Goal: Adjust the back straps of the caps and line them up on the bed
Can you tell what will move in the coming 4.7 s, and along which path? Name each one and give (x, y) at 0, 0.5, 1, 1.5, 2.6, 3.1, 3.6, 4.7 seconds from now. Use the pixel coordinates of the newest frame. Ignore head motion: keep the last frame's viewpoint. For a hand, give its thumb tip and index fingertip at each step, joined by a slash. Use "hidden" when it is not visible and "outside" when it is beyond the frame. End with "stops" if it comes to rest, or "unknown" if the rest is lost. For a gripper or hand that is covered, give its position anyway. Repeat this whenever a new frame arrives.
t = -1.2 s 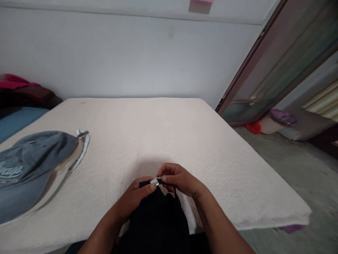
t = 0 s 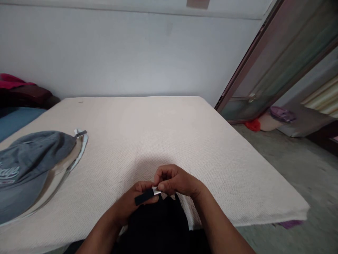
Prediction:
navy baseball cap: (157, 224) (158, 225) (158, 226) (151, 216) (151, 204) (162, 194) (136, 172) (158, 147)
left hand: (161, 196)/(164, 196) (155, 188)/(158, 199) (158, 191)/(161, 196) (143, 172)/(144, 176) unknown
right hand: (159, 188)/(157, 184) (159, 191)/(157, 186) (158, 191)/(155, 186) (159, 178)/(154, 177) (173, 173)/(164, 167) (183, 154)/(182, 155) (182, 158)/(169, 162) (192, 157)/(190, 159)

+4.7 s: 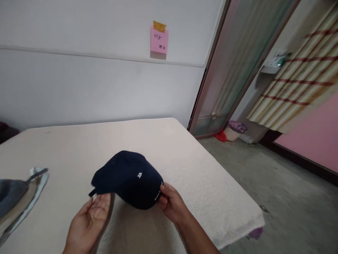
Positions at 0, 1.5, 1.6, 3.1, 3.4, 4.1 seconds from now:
navy baseball cap: (128, 179) (177, 142) stops
gray 'Always' baseball cap: (9, 194) (9, 194) (9, 194) (88, 233) (113, 239) outside
left hand: (96, 200)/(98, 189) (8, 249)/outside outside unknown
right hand: (160, 185)/(161, 187) (157, 176)/(158, 175) (149, 180)/(151, 178) (133, 188)/(126, 190) (143, 219)/(139, 208) (136, 214)/(126, 210)

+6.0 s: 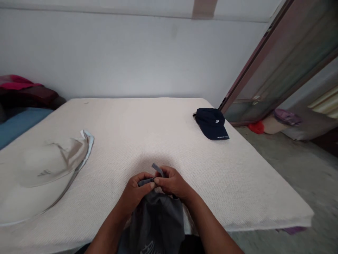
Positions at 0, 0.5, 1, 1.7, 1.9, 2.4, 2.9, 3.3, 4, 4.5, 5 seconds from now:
left hand: (156, 182)/(155, 179) (155, 177)/(153, 179) (152, 176)/(152, 176) (151, 176)/(150, 177) (150, 176)/(149, 178) (151, 177)/(151, 177) (154, 180)/(155, 178) (154, 179)/(155, 177) (155, 181)/(154, 178) (156, 182)/(155, 182) (157, 183)/(153, 187)
right hand: (154, 179)/(157, 178) (159, 172)/(159, 177) (162, 166)/(155, 172) (159, 169)/(162, 173) (158, 171)/(161, 174) (158, 178)/(160, 181) (159, 179)/(164, 183) stops

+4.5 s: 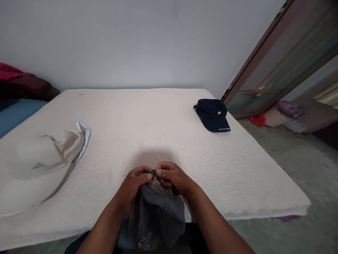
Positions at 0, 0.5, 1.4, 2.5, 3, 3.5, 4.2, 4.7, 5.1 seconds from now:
right hand: (157, 171)/(161, 175) (158, 170)/(161, 175) (157, 169)/(160, 174) (157, 169)/(160, 173) (157, 167)/(161, 170) (157, 171)/(159, 174) (157, 178)/(155, 174) (165, 168)/(166, 165) (172, 165)/(173, 163)

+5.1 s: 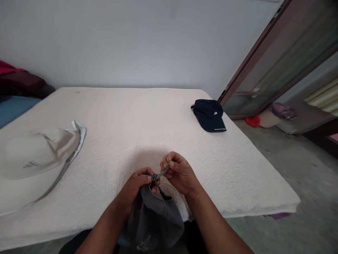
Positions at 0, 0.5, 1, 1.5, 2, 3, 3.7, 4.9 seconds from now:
left hand: (154, 178)/(153, 178) (154, 174)/(151, 177) (156, 175)/(153, 177) (156, 177)/(151, 174) (155, 176)/(152, 177) (153, 178)/(150, 181) (154, 182)/(151, 184) (152, 181)/(148, 183)
right hand: (168, 164)/(169, 161) (158, 169)/(160, 172) (158, 172)/(163, 173) (158, 173)/(160, 175) (156, 172)/(159, 175) (155, 182)/(150, 177) (157, 186)/(154, 179) (158, 185)/(158, 177)

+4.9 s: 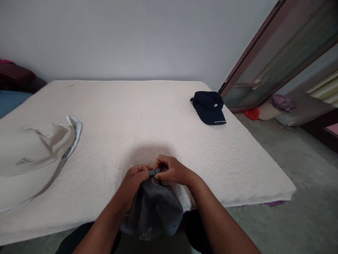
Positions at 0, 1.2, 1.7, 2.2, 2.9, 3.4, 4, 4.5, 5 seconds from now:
gray 'Always' baseball cap: (153, 208) (158, 209) (133, 185) (126, 176) (175, 120) (183, 109) (180, 112) stops
left hand: (150, 175)/(147, 177) (155, 182)/(160, 183) (113, 153)/(116, 151) unknown
right hand: (157, 178)/(157, 171) (163, 160)/(164, 155) (158, 158)/(157, 162) (168, 177)/(159, 163) (193, 122)/(193, 118) (195, 117)/(198, 118) (185, 138)/(185, 136) stops

